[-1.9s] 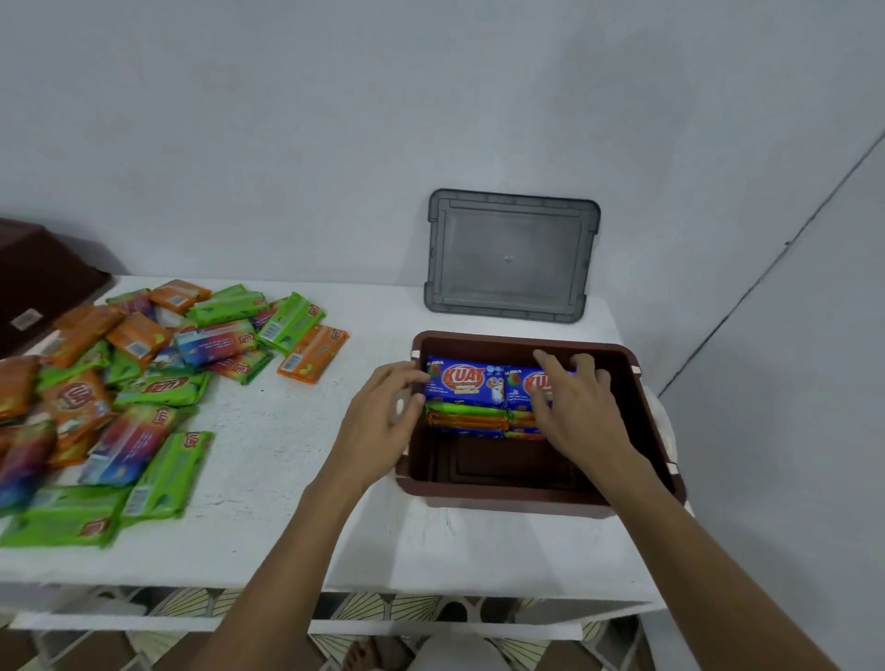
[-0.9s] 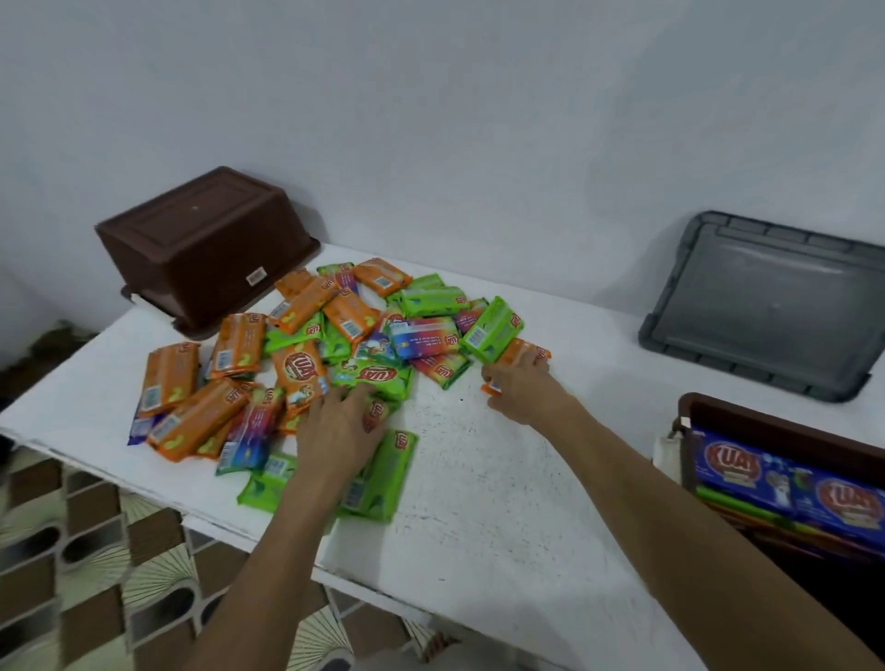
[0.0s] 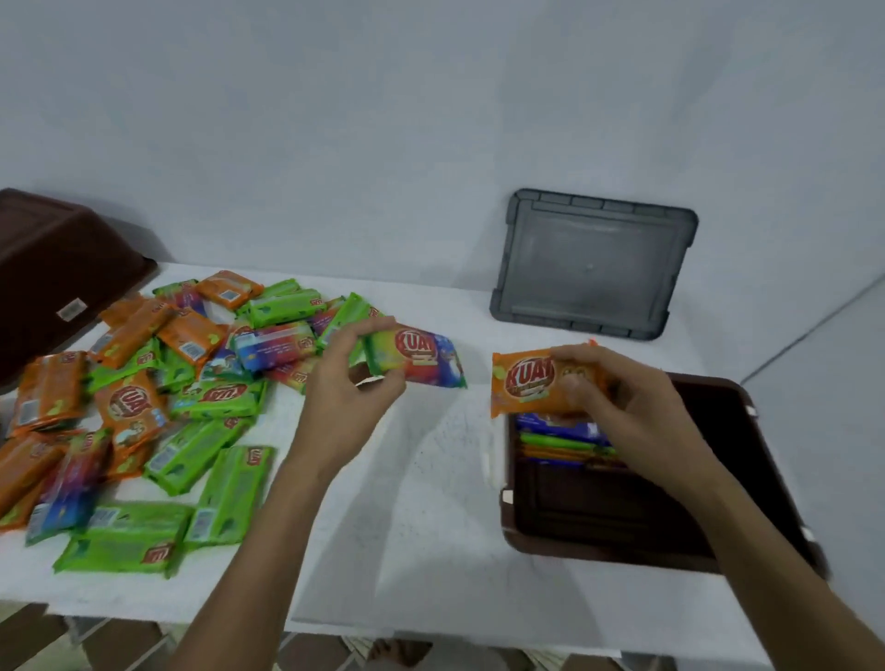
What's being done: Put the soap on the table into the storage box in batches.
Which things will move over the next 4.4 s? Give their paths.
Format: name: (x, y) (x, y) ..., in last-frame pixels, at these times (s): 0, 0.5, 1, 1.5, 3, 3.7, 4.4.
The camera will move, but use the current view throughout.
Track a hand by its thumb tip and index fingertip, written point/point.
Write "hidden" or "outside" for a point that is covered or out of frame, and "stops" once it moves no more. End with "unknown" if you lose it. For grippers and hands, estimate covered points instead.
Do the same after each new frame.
orange soap packet: (548, 380) (586, 484) (567, 489) (555, 492) hidden hidden hidden
rainbow soap packet: (415, 356) (534, 382) (539, 389) (541, 392) (556, 483) (563, 474) (563, 474)
left hand: (401, 373)/(397, 324) (512, 398)/(501, 357) (516, 405)/(503, 363) (518, 406)/(508, 362) (517, 430)/(515, 400) (410, 391)/(419, 379) (293, 356)/(290, 322)
right hand: (568, 378)/(549, 359) (608, 488)/(581, 455) (591, 495)/(568, 465) (576, 500)/(555, 465) (582, 482)/(564, 457) (488, 347)/(470, 336) (335, 354)/(322, 323)

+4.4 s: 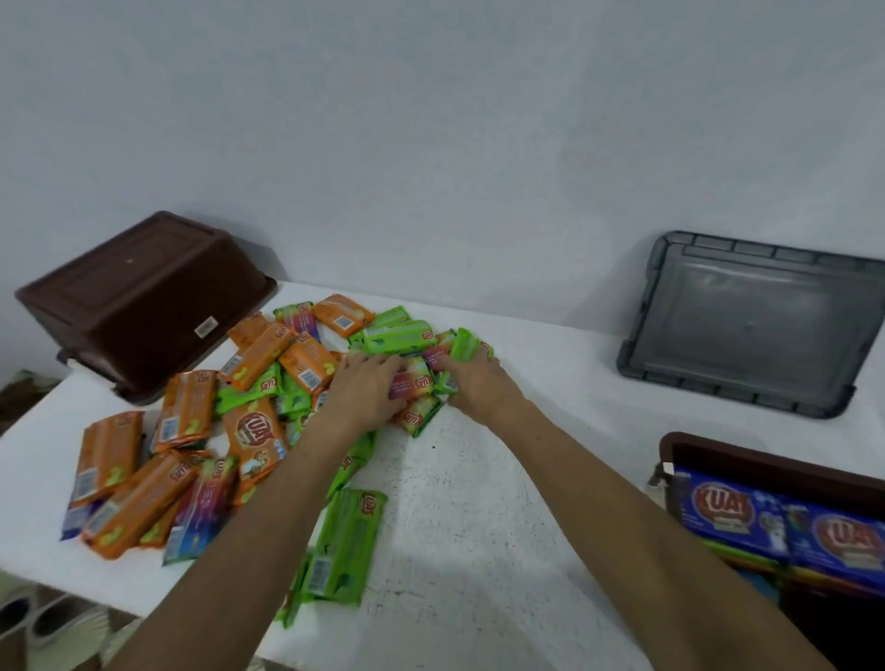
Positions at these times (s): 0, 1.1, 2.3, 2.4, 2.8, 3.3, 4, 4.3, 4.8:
green soap packet: (460, 357) (863, 578) (814, 666) (814, 666) (814, 666) hidden hidden hidden hidden
rainbow soap packet: (401, 380) (690, 475) (760, 543) (794, 558) (859, 628) (750, 606) (750, 596) stops
left hand: (406, 396)/(404, 358) (696, 490)/(630, 408) (750, 566)/(689, 489) (781, 585)/(716, 500) (704, 544)/(674, 492) (704, 550)/(674, 497) (530, 521)/(532, 494) (364, 474)/(367, 445) (347, 453)/(339, 411)
right hand: (447, 395)/(435, 361) outside/(851, 530) (822, 561)/(798, 514) (838, 570)/(804, 511) outside/(863, 579) (774, 614)/(754, 575) (644, 475)/(624, 451) (456, 427)/(445, 399) (408, 435)/(394, 402)

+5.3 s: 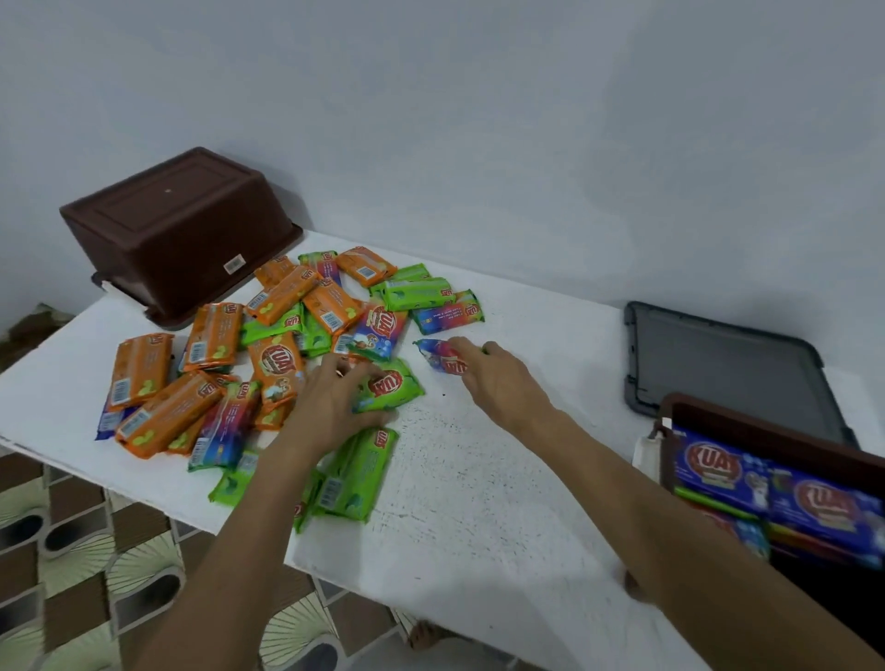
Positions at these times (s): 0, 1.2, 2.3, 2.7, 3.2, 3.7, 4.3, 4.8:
rainbow soap packet: (447, 356) (879, 492) (761, 550) (722, 539) stops
green soap packet: (379, 386) (690, 477) (699, 477) (696, 477) (813, 526) outside (884, 540) outside
left hand: (398, 413)/(381, 374) (691, 504)/(685, 446) (706, 515)/(692, 445) (699, 511)/(700, 450) (824, 576)/(814, 480) (744, 525)/(722, 459) (739, 514)/(719, 465) (734, 514)/(718, 464)
right hand: (471, 364)/(451, 339) (874, 512)/outside (811, 561)/(792, 526) (771, 547)/(752, 508) outside/(853, 499) outside outside outside

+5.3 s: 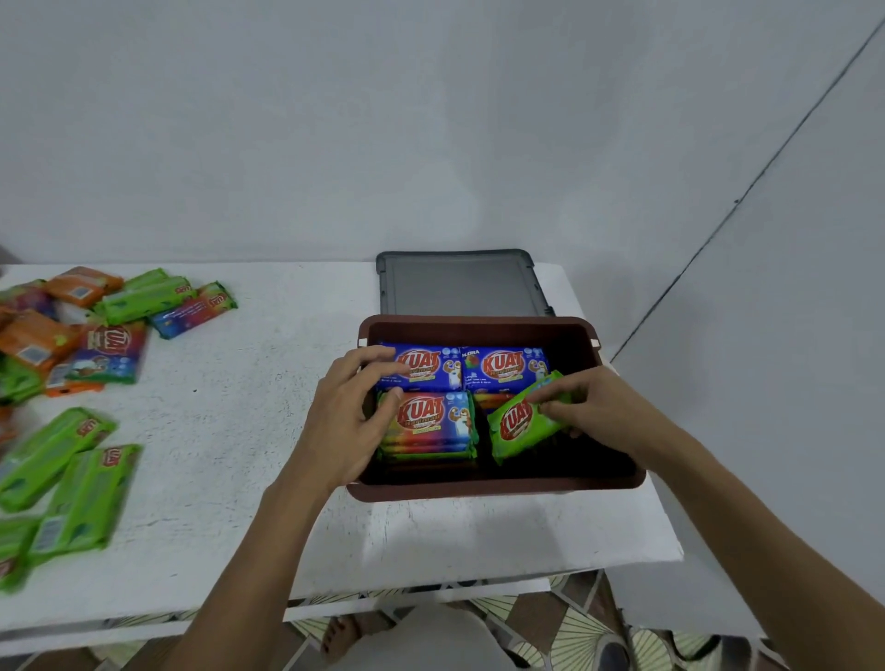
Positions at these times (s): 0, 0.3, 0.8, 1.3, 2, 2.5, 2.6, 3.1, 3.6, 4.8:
green soap packet: (528, 416) (513, 430) (509, 439) (514, 448) (514, 448) (514, 448) (514, 448) (514, 448) (514, 448) hidden
green soap packet: (86, 498) (86, 498) (86, 498) (86, 498) (68, 503) (89, 441) (107, 421) (322, 373) (530, 407) (521, 443)
green soap packet: (14, 551) (14, 551) (14, 551) (14, 551) outside outside outside (211, 381) (385, 355) (432, 366)
left hand: (406, 394)/(403, 361) (406, 394)/(402, 360) (405, 395)/(402, 360) (270, 412)/(278, 396) outside/(13, 504) outside/(5, 463) outside/(6, 446) (176, 406)/(161, 351) (367, 375)/(352, 323) (405, 386)/(400, 326)
right hand: (540, 403)/(528, 398) (527, 435)/(513, 416) (520, 447)/(505, 416) (373, 355)/(360, 340) (65, 566)/(28, 514) (107, 432)/(77, 415) (133, 410)/(95, 401) (362, 376)/(337, 345) (548, 401)/(528, 380) (465, 371)/(453, 339)

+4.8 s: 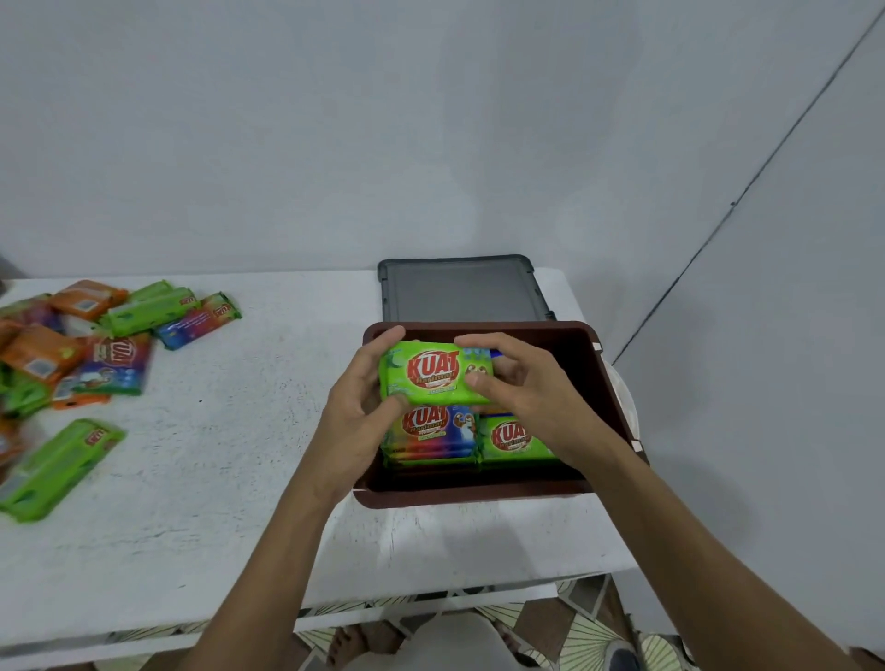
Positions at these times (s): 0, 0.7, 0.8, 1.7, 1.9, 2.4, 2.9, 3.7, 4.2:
green soap packet: (437, 372) (520, 421) (515, 425) (519, 441) stops
rainbow soap packet: (198, 320) (198, 320) (198, 320) (198, 320) (198, 320) (197, 322) (215, 331) (353, 310) (526, 390)
green soap packet: (149, 311) (149, 311) (149, 311) (149, 311) (149, 311) (156, 306) (150, 311) (240, 297) (390, 356)
left hand: (410, 392)/(404, 333) (404, 394)/(397, 357) (403, 395)/(396, 358) (346, 378)/(347, 351) (219, 354)/(221, 333) (155, 324)/(144, 290) (155, 330)/(142, 280) (268, 316)/(208, 264) (400, 373)/(361, 342)
right hand: (470, 376)/(457, 345) (540, 418)/(523, 395) (531, 420)/(518, 395) (443, 326)/(439, 311) (327, 300)/(323, 285) (206, 325)/(181, 273) (222, 347)/(200, 288) (349, 299)/(346, 280) (543, 387)/(522, 362)

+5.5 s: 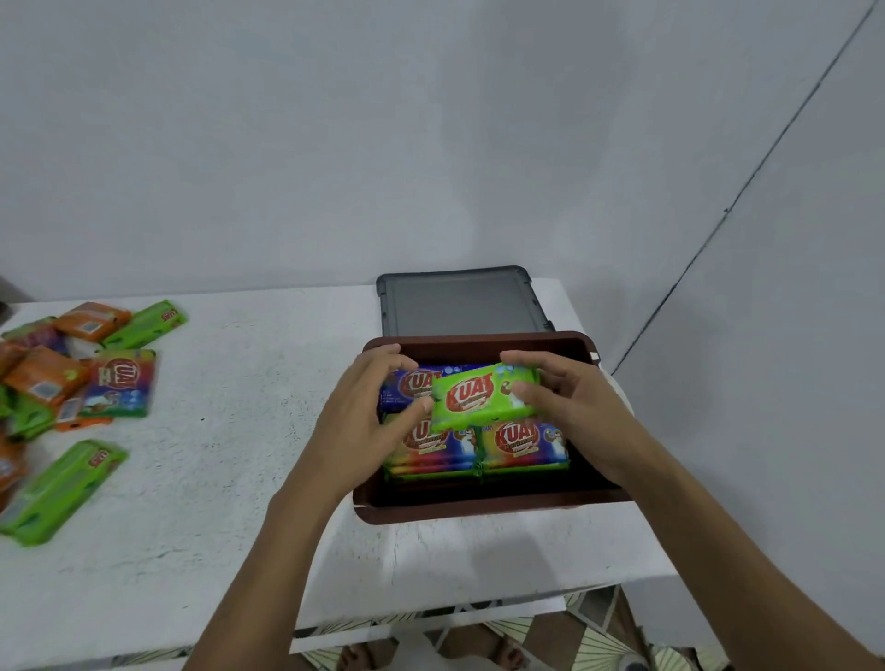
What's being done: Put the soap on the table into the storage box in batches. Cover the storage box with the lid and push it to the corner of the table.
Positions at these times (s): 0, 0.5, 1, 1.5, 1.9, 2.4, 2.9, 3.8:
green soap packet: (485, 394) (520, 430) (521, 432) (521, 432) (521, 432) (521, 432) (521, 432) hidden
gray plastic box lid: (459, 306) (459, 306) (459, 306) (465, 307) (460, 312) (466, 268) (491, 326) (485, 414)
left hand: (430, 401)/(415, 361) (392, 408)/(387, 387) (399, 406)/(391, 381) (403, 296)/(396, 293) (418, 307)/(386, 290) (364, 240)/(383, 252) (321, 292)/(375, 294) (375, 424)/(364, 370)
right hand: (517, 386)/(504, 358) (549, 417)/(536, 398) (541, 394)/(532, 371) (536, 283)/(532, 273) (514, 307)/(518, 294) (570, 231)/(550, 256) (653, 267)/(593, 293) (609, 406)/(581, 380)

